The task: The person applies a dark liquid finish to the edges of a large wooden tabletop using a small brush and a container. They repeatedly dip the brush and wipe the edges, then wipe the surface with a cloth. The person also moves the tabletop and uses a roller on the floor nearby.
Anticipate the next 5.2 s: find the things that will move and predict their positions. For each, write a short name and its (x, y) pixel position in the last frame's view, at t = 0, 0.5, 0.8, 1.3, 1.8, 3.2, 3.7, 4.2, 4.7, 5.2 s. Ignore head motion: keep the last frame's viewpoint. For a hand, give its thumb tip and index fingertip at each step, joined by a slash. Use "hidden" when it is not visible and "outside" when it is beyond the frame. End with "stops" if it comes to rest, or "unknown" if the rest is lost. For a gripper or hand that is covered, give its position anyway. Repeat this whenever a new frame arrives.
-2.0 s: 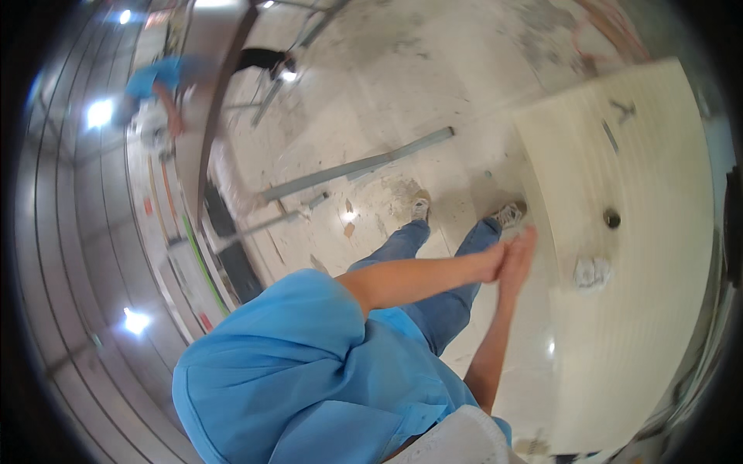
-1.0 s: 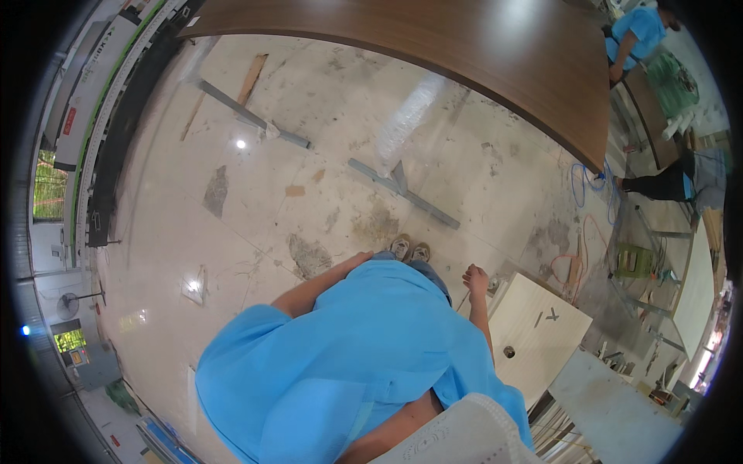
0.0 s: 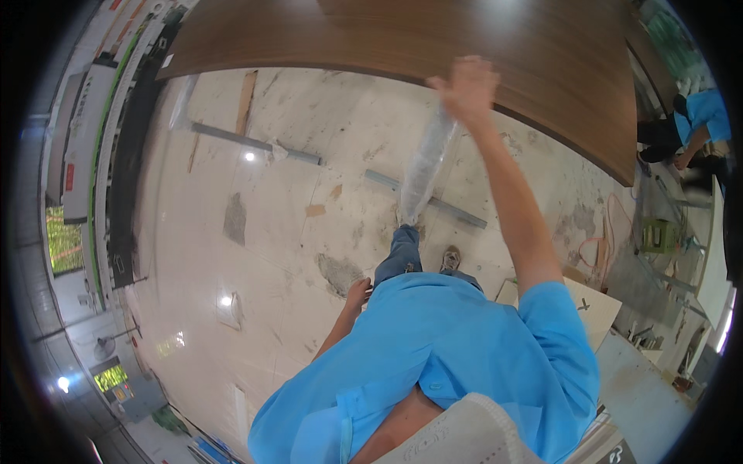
left hand: (368, 276)/(370, 280) (299, 129)/(300, 126) (372, 37)/(365, 20) (374, 35)/(368, 20) (365, 38)/(360, 23) (365, 32)/(356, 20) (409, 153)/(404, 134) (301, 314)/(306, 319) (298, 240)/(306, 241) (240, 209)/(245, 210)
right hand: (434, 85)/(461, 66) (439, 65)/(468, 47) (389, 117)/(389, 96) (446, 60)/(471, 42) (530, 56)/(548, 49) (620, 123)/(635, 119) (518, 85)/(538, 71) (363, 64)/(382, 37) (280, 67)/(289, 40) (219, 121)/(228, 110)

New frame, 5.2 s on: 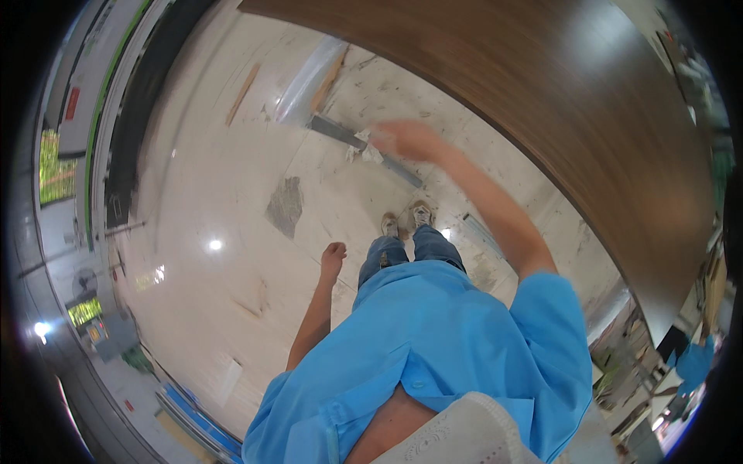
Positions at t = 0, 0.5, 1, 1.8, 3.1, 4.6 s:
small dark metal scraper blade: (571, 376) (571, 376) (571, 376) (571, 376) (560, 362) (498, 401)
left hand: (343, 243)/(344, 242) (411, 178)/(416, 173) (459, 240)/(461, 233) (521, 302)/(515, 296) (509, 370)/(498, 365) (474, 365)/(473, 361)
right hand: (376, 145)/(382, 125) (487, 326)/(480, 322) (420, 315)/(411, 312) (501, 357)/(497, 355) (559, 356)/(556, 359) (495, 362)/(495, 347)

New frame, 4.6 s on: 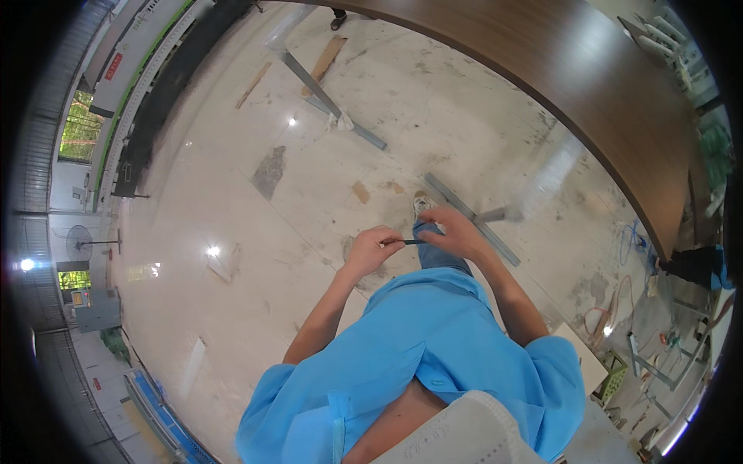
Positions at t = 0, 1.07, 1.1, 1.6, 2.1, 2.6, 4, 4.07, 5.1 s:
small dark metal scraper blade: (412, 241) outside outside outside outside outside outside outside outside
left hand: (401, 246)/(400, 242) (328, 84)/(328, 84) (327, 84)/(327, 84) (334, 107)/(333, 113) (348, 100)/(345, 108) (356, 107)/(355, 115) (379, 8)/(359, 1) (394, 14)/(375, 4) (280, 54)/(276, 60)
right hand: (423, 234)/(422, 215) (379, 12)/(378, 10) (380, 8)/(379, 6) (364, 6)/(360, 5) (368, 8)/(363, 7) (369, 8)/(365, 8) outside outside outside

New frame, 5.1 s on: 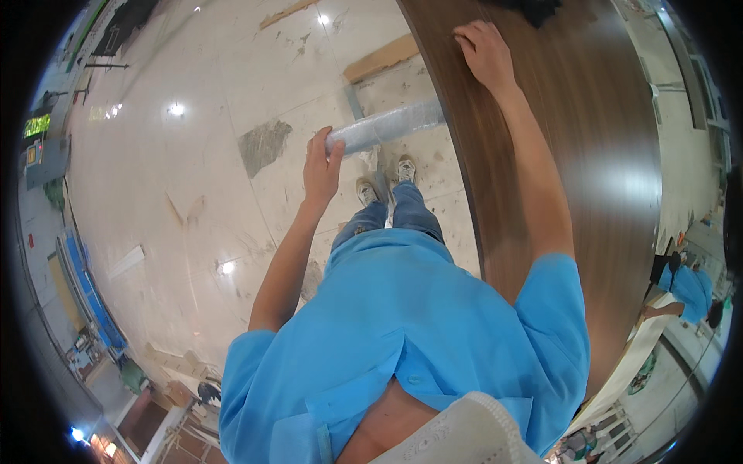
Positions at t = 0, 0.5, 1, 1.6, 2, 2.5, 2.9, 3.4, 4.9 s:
small dark metal scraper blade: (455, 35) (456, 92) (445, 63) (437, 40) (477, 131) (613, 213) (508, 298) (434, 375) (457, 399)
left hand: (340, 142)/(329, 129) (336, 155)/(323, 140) (333, 156)/(322, 142) (336, 157)/(320, 141) (396, 71)/(381, 37) (482, 247)/(513, 232) (493, 178)/(515, 148) (498, 276)/(524, 271) (516, 330)/(535, 331)
right hand: (459, 38)/(457, 34) (468, 91)/(458, 84) (458, 70)/(449, 62) (452, 51)/(442, 47) (494, 131)/(486, 123) (620, 209)/(623, 203) (505, 302)/(512, 301) (433, 372)/(439, 373) (463, 404)/(464, 404)

